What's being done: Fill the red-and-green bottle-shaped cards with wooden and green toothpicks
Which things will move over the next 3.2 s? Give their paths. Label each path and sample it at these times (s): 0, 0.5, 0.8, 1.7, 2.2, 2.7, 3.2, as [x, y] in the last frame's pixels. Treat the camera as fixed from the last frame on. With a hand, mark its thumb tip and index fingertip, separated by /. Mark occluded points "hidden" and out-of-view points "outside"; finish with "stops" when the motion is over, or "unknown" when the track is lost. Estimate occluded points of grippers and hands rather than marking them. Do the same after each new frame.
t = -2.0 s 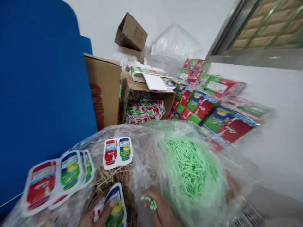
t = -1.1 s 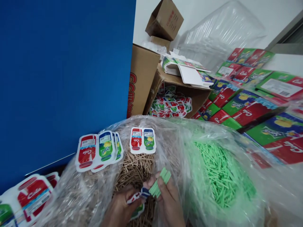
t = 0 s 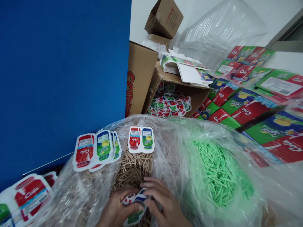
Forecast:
red-and-green bottle-shaped card: [134, 206] [124, 198] [99, 181] [93, 150] stops
left hand: [141, 205]/[141, 199] [116, 189]/[121, 180] [88, 180]/[92, 173] [134, 134]/[131, 131] [131, 132]/[128, 130] [130, 128]/[128, 132] [136, 125]/[133, 125]
right hand: [149, 199]/[141, 197] [131, 192]/[130, 188] [112, 171]/[113, 175] [124, 184]/[117, 187] [157, 196]/[151, 196] [158, 202]/[151, 199] [152, 204]/[145, 202]

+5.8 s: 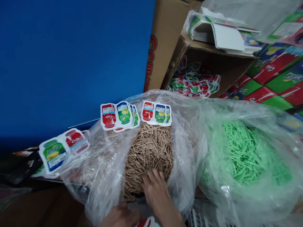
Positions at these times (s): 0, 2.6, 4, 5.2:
red-and-green bottle-shaped card: [147, 223] hidden [159, 207] [143, 197]
right hand: [145, 183]/[143, 181] [150, 156]/[147, 156] [148, 164]/[143, 165] [153, 170]/[147, 165]

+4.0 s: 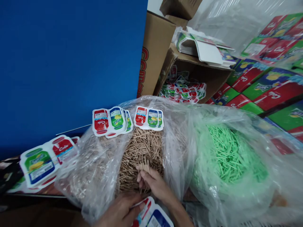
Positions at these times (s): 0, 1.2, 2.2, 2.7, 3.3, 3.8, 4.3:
red-and-green bottle-shaped card: [151, 215] [135, 205] [149, 189] [154, 210] [121, 182] [130, 172] [133, 169]
bunch of wooden toothpicks: [143, 170] [148, 172] [145, 171] [143, 171] [158, 170] [159, 176] [161, 176]
left hand: [143, 204]/[145, 210] [130, 186]/[133, 193] [140, 176]/[150, 171] [146, 197]/[147, 208] [119, 173]/[119, 179] [128, 167]/[125, 166] [130, 162]/[132, 161]
right hand: [140, 170]/[136, 171] [145, 175]/[139, 171] unknown

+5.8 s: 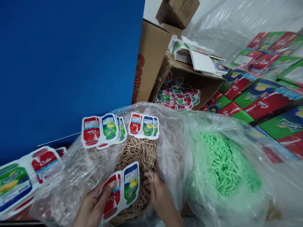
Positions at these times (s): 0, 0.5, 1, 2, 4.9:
red-and-green bottle-shaped card: [120, 190] [121, 200] [138, 208] [131, 188] hidden
left hand: [120, 183]/[121, 184] [119, 187]/[118, 199] [139, 193]/[137, 196] [132, 179]/[137, 189] unknown
right hand: [151, 179]/[146, 176] [155, 180]/[148, 174] [150, 166]/[144, 168] [140, 190]/[132, 173] [223, 146]/[220, 146]

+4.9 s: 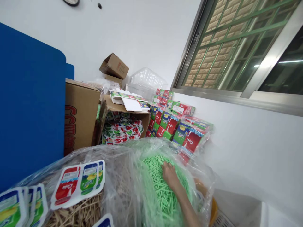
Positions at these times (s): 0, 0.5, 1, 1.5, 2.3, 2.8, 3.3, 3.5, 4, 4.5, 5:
red-and-green bottle-shaped card: hidden hidden [167, 206] [166, 200] [165, 208] [159, 222] outside outside outside outside outside
bunch of green toothpicks: hidden hidden hidden hidden [175, 174] [173, 184] outside outside outside outside outside
right hand: [163, 167]/[162, 168] [159, 183]/[155, 184] unknown

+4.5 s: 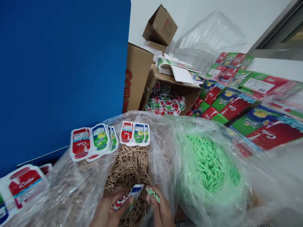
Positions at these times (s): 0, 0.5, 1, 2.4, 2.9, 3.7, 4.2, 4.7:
red-and-green bottle-shaped card: [129, 200] [137, 197] [139, 198] [137, 201] [134, 202] [85, 156] [94, 141] [103, 140]
bunch of green toothpicks: [153, 194] [160, 180] [158, 183] [152, 182] hidden hidden hidden hidden
left hand: [133, 194]/[134, 201] [138, 196]/[133, 205] [132, 197]/[141, 195] [140, 203]/[142, 201] [139, 205]/[139, 202] [71, 155]/[73, 153] [78, 139]/[76, 138] unknown
right hand: [154, 197]/[145, 191] [162, 178]/[156, 176] [156, 182]/[147, 184] [153, 177]/[146, 180] [150, 202]/[142, 188] [96, 153]/[95, 152] [103, 134]/[108, 128] [108, 131]/[110, 126]

